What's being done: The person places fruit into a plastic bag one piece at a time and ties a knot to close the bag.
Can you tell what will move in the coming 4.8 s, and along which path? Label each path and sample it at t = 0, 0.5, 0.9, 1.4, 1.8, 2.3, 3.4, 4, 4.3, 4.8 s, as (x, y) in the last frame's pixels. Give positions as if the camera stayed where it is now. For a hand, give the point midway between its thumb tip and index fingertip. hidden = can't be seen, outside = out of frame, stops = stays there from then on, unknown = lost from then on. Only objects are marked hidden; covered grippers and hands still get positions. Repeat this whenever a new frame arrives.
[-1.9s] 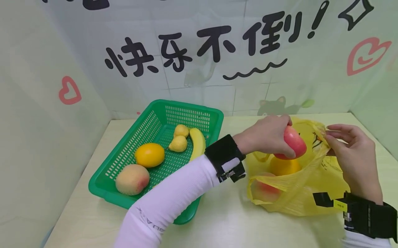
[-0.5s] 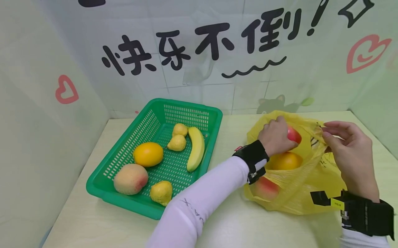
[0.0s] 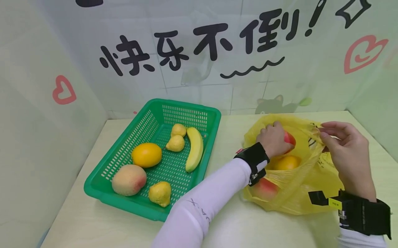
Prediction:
left hand: (281, 137) (277, 139) (280, 140) (278, 142) (277, 141) (231, 113) (152, 145) (153, 151) stops

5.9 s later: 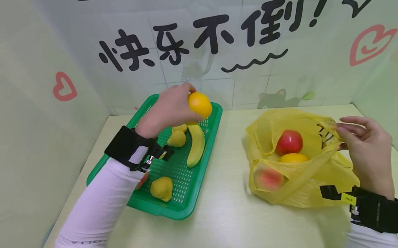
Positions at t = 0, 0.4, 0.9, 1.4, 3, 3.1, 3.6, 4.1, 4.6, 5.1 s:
orange: (197, 106) (245, 117) (281, 130) (287, 142) (293, 156) (293, 156) (291, 155) (287, 156) stops
left hand: (196, 107) (242, 116) (272, 131) (279, 141) (286, 157) (285, 156) (284, 151) (271, 128) (222, 114) (179, 119)

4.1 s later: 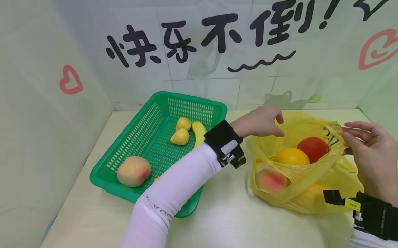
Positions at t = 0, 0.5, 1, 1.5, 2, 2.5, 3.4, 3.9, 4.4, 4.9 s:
peach: (134, 172) (134, 172) (134, 172) (134, 172) (134, 172) (137, 172) (145, 166) (157, 154) (189, 146) (232, 139)
left hand: (277, 130) (228, 114) (184, 117) (162, 145) (150, 168) (143, 172) (154, 164) (161, 148) (189, 142) (233, 137)

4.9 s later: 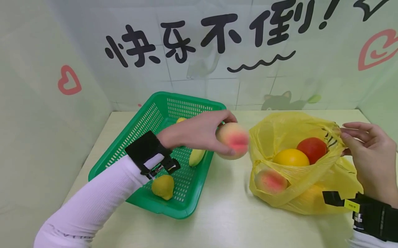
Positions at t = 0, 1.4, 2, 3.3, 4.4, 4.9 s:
peach: (231, 141) (288, 137) (299, 137) (293, 138) (284, 140) (280, 141)
left hand: (232, 138) (286, 137) (296, 135) (292, 133) (285, 142) (282, 142)

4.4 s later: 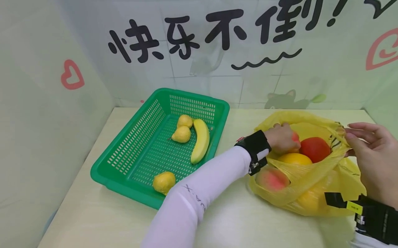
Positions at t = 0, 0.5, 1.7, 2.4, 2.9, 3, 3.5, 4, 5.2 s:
banana: (202, 141) (202, 141) (202, 141) (202, 141) (205, 140) (204, 140) (202, 141) (195, 135) (232, 122)
left hand: (288, 142) (285, 142) (199, 124) (199, 144) (197, 152) (195, 153) (190, 152) (183, 144) (210, 131)

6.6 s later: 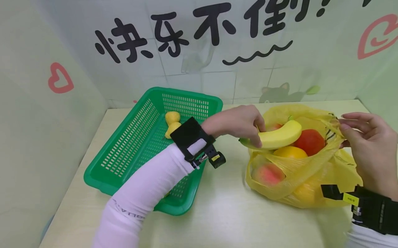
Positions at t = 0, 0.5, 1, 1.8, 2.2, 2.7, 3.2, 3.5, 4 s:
banana: (276, 138) (285, 142) (296, 145) (308, 147) (312, 153) (312, 164) (309, 168) hidden hidden
left hand: (257, 141) (263, 147) (275, 143) (288, 147) (291, 149) (293, 156) (291, 154) (291, 149) (262, 127)

